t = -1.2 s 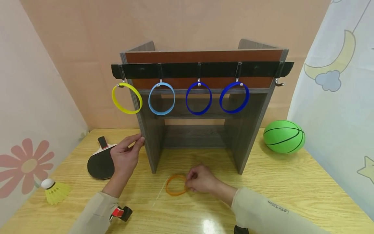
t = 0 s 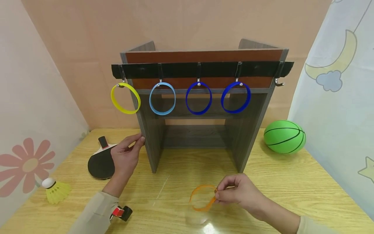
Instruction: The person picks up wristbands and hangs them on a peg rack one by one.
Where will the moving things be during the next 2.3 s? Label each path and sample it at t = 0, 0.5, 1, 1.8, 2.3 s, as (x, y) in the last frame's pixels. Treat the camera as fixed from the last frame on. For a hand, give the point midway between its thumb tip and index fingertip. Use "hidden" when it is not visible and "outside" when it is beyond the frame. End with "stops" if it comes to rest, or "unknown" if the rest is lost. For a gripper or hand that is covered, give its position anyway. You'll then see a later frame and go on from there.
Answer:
orange wristband: (203, 198) (232, 151) (268, 109) (277, 93) (274, 97)
right hand: (221, 198) (254, 158) (283, 124) (288, 107) (283, 110)

